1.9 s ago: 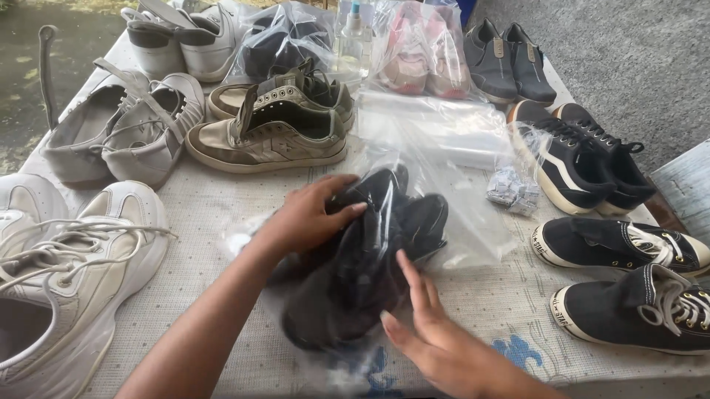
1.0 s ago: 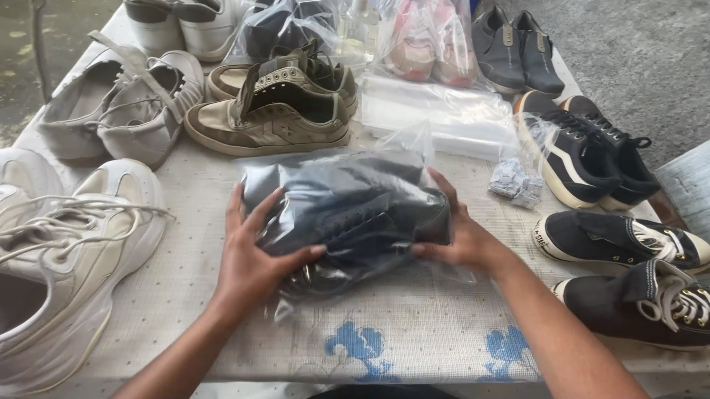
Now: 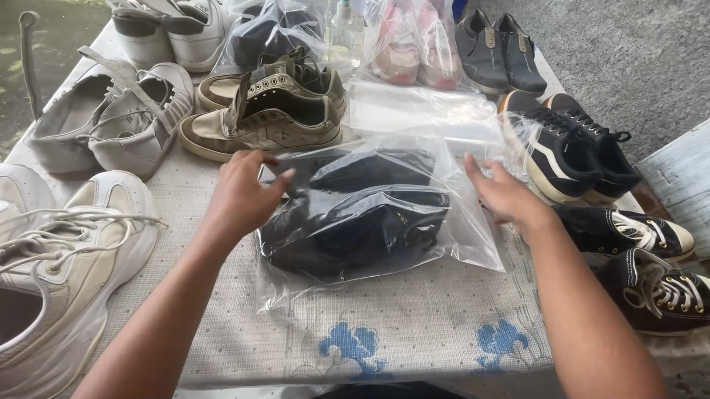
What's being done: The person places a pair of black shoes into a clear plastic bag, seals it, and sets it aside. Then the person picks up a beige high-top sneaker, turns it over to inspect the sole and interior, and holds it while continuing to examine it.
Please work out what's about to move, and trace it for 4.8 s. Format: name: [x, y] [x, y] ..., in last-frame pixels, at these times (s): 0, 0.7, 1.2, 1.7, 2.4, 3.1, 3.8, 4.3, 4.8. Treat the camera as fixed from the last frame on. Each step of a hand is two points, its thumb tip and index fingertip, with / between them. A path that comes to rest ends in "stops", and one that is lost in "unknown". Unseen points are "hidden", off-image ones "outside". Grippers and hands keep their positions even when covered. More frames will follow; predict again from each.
black shoes in a clear plastic bag: [355, 216] [375, 195] [412, 148] [392, 156] [411, 150] [345, 154] [424, 150] [394, 168] [374, 204]
left hand: [291, 179]/[281, 169] [411, 109]/[385, 104] [410, 63]/[406, 27] [345, 47]/[365, 46] [346, 26]/[360, 38] [356, 36]/[361, 34] outside [327, 56]/[318, 10] [358, 128]/[335, 76]
right hand: [468, 155]/[488, 162] [496, 56]/[493, 68] outside [579, 22]/outside [507, 75]/[469, 80] [370, 187]/[439, 105] [455, 154]/[449, 112] [459, 138]/[486, 94] [403, 169]/[432, 127]

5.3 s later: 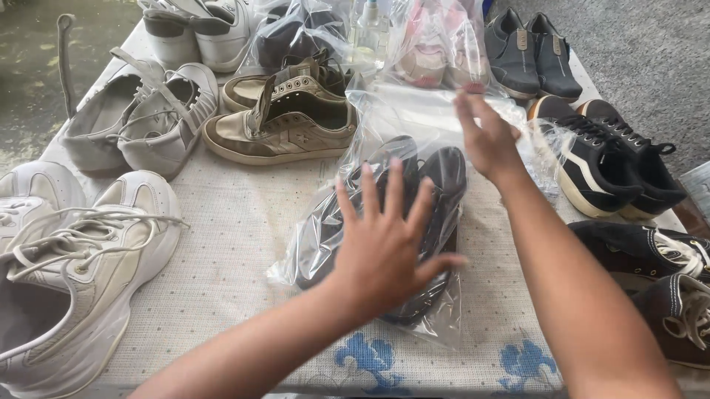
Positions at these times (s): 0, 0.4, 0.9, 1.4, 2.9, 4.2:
black shoes in a clear plastic bag: [383, 231] [370, 219] [336, 232] [291, 225] [278, 226] [272, 236]
left hand: [468, 257]/[432, 175] [432, 309]/[440, 246] [296, 329]/[319, 201] [185, 277]/[256, 198] [299, 254]/[278, 182] [310, 87]/[260, 31]
right hand: [456, 102]/[451, 102] [406, 136]/[413, 149] [400, 189]/[408, 171] [360, 200]/[385, 187] [380, 210]/[376, 158] [324, 122]/[349, 62]

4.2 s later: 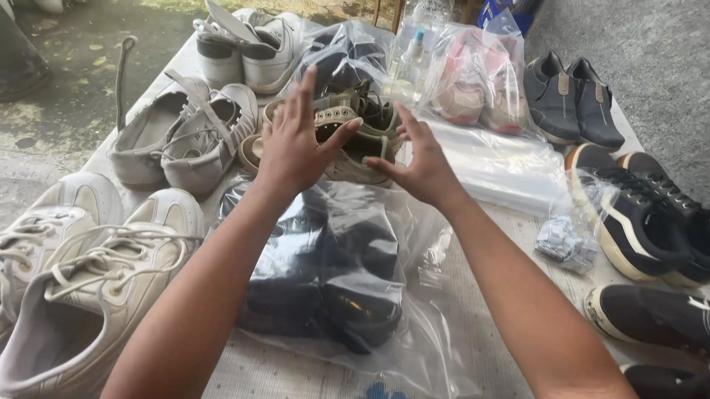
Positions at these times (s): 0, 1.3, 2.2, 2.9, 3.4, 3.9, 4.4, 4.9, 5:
beige laceless sneaker with star logo: [328, 150] [355, 121] [531, 256] [490, 296] [487, 298] [493, 294] [487, 299] stops
left hand: [358, 127]/[314, 69] [413, 125]/[379, 87] [584, 316]/[515, 222] [456, 270]/[489, 230] [467, 254]/[467, 228] [495, 227]/[484, 224] [513, 275]/[503, 251] [452, 279]/[481, 265] [450, 278]/[477, 258]
right hand: [367, 161]/[397, 102] [399, 134]/[433, 94] [585, 314]/[646, 303] [491, 281]/[539, 236] [521, 252]/[499, 239] [506, 229]/[511, 216] [520, 281]/[502, 251] [535, 305]/[511, 272] [534, 305]/[512, 272]

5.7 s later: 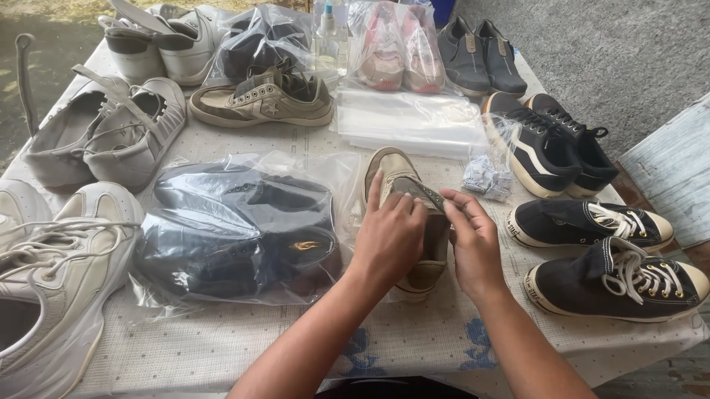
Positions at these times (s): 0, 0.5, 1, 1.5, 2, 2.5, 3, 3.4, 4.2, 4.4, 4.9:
beige laceless sneaker with star logo: [406, 222] [404, 223] [403, 221] [403, 219] [412, 210] [411, 205] [417, 225] [411, 216] [409, 200] [403, 202] [391, 188]
left hand: [413, 223]/[418, 209] [425, 220]/[428, 204] [447, 241]/[433, 210] [441, 264]/[400, 214] [406, 216]/[386, 181] [439, 247]/[433, 200] [378, 221]/[389, 204] [404, 232]/[413, 204] [411, 212]/[420, 187] [389, 204]/[391, 181] [341, 192]/[336, 164]
right hand: [448, 213]/[441, 195] [435, 215]/[429, 187] [462, 214]/[438, 193] [460, 260]/[432, 259] [447, 221]/[413, 205] [446, 234]/[444, 199] [426, 251]/[449, 204] [426, 236]/[427, 197] [430, 223]/[433, 184] [451, 212]/[455, 178] [474, 192]/[505, 175]

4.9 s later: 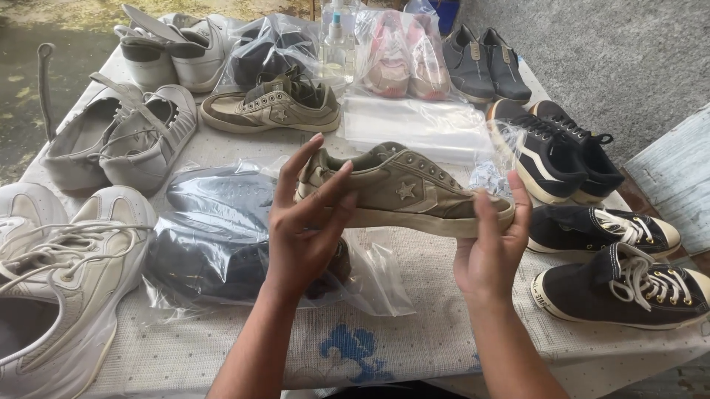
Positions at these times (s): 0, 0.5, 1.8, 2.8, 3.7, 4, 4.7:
beige laceless sneaker with star logo: [402, 192] [384, 185] [385, 194] [409, 188] [407, 191] [406, 191] [414, 190]
left hand: [354, 195]/[350, 168] [334, 179]/[306, 157] [351, 169]/[320, 131] [418, 215]/[391, 167] [423, 214]/[385, 170] [412, 212]/[384, 171] [420, 209]/[386, 163]
right hand: [482, 197]/[513, 180] [450, 204]/[475, 187] [436, 228]/[456, 165] [431, 210]/[435, 177] [425, 212]/[432, 179] [420, 214]/[432, 180] [426, 215]/[437, 181]

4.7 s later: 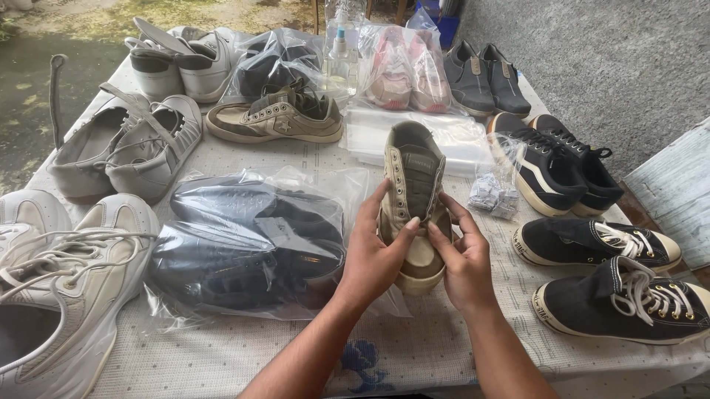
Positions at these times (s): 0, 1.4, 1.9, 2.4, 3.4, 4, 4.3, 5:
beige laceless sneaker with star logo: [415, 202] [408, 222] [418, 225] [422, 226] [431, 210] [425, 206] [424, 216] [394, 199]
left hand: [420, 221]/[387, 176] [405, 185]/[409, 171] [429, 190]/[413, 158] [418, 190]/[425, 175] [453, 220]/[431, 165] [457, 235]/[435, 169] [453, 236]/[441, 175] [407, 184]/[395, 148]
right hand: [426, 227]/[438, 194] [402, 246]/[435, 194] [425, 236]/[440, 193] [427, 233]/[454, 184] [468, 221]/[472, 186] [475, 211]/[451, 172] [451, 156]/[454, 126] [394, 244]/[425, 179]

